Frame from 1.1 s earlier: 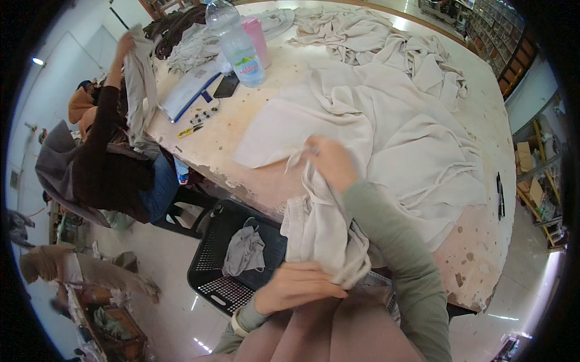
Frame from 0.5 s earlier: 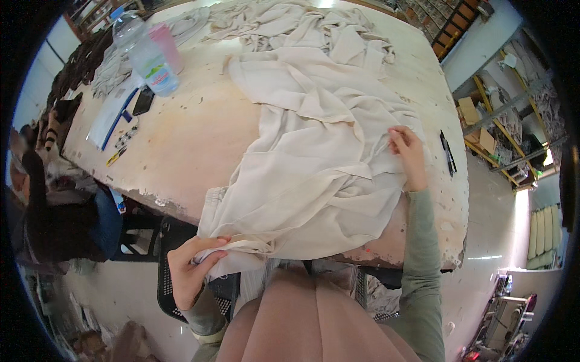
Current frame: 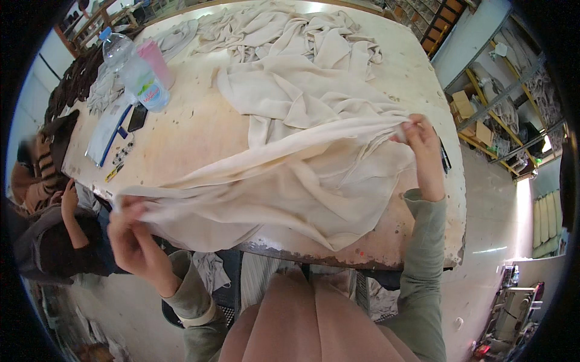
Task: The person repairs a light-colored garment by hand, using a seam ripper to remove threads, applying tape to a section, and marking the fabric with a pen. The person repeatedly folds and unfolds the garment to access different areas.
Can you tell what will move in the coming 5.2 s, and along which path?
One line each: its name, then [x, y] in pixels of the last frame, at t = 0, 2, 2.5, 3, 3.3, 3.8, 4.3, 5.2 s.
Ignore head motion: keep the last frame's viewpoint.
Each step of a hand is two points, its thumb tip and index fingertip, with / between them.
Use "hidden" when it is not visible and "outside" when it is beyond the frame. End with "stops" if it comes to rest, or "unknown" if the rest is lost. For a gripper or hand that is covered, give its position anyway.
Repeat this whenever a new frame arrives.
cream garment with ties: [285, 186] [312, 203] [330, 189] [308, 199] [314, 193] [309, 194] [307, 199] [300, 197]
roll of masking tape: [199, 317] [209, 270] [194, 266] [212, 298] [217, 322] [219, 329] [230, 317] [218, 327]
left hand: [159, 211]/[157, 197] [336, 176]/[331, 174] [276, 142]/[273, 143] [300, 206]/[310, 177] [315, 282]/[330, 245] [297, 278]/[293, 261] [304, 258]/[301, 236] [248, 239]/[239, 224]
right hand: [402, 127]/[401, 125] [381, 149]/[377, 149] [462, 146]/[459, 144] [437, 140]/[433, 139] [435, 139]/[432, 140] [436, 140]/[434, 139] [373, 165]/[367, 157] [431, 109]/[427, 108]

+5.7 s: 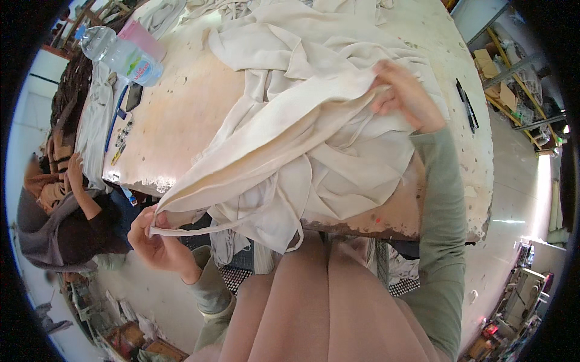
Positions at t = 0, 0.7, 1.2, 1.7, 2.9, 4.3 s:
cream garment with ties: [299, 154] [285, 155] [302, 165] [284, 160] [312, 146] [332, 153]
roll of masking tape: [217, 310] [217, 321] [217, 323] [224, 283] [243, 289] [223, 278]
left hand: [158, 212]/[146, 217] [168, 224]/[159, 228] [259, 240]/[259, 236] [347, 202]/[348, 177] [327, 185]/[321, 165] [307, 169]/[308, 155]
right hand: [383, 67]/[372, 71] [375, 71]/[372, 70] [433, 84]/[430, 86] [369, 159]/[364, 149] [330, 152]/[330, 149] [424, 85]/[413, 83]

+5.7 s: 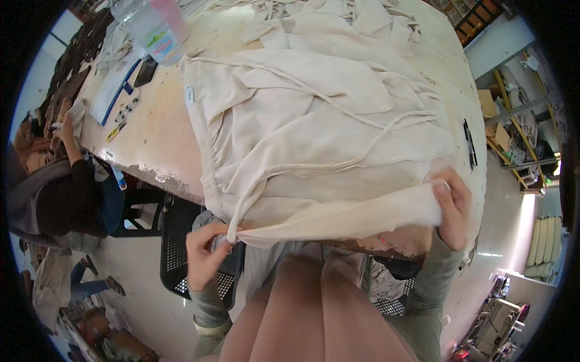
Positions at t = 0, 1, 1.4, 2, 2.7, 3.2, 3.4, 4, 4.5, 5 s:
cream garment with ties: [313, 149] [336, 160] [343, 156] [341, 156] [354, 153] [340, 157] [339, 156] [339, 154] [349, 159] [349, 159]
roll of masking tape: [211, 329] [215, 304] [251, 299] [251, 301] [258, 299] [249, 301] [249, 301] [250, 300] [243, 291] [327, 222]
left hand: [229, 244]/[232, 234] [200, 170]/[189, 162] [370, 219]/[372, 201] [364, 216]/[365, 204] [342, 190]/[344, 184] [343, 207]/[344, 196] [345, 208]/[346, 199] [340, 195]/[340, 181] [209, 117]/[205, 91] [338, 252]/[367, 242]
right hand: [431, 195]/[427, 188] [432, 173]/[438, 154] [381, 214]/[387, 192] [369, 219]/[375, 212] [346, 209]/[351, 206] [349, 209]/[353, 202] [352, 212]/[358, 202] [356, 213]/[350, 206] [239, 304]/[253, 236] [331, 251]/[358, 198]

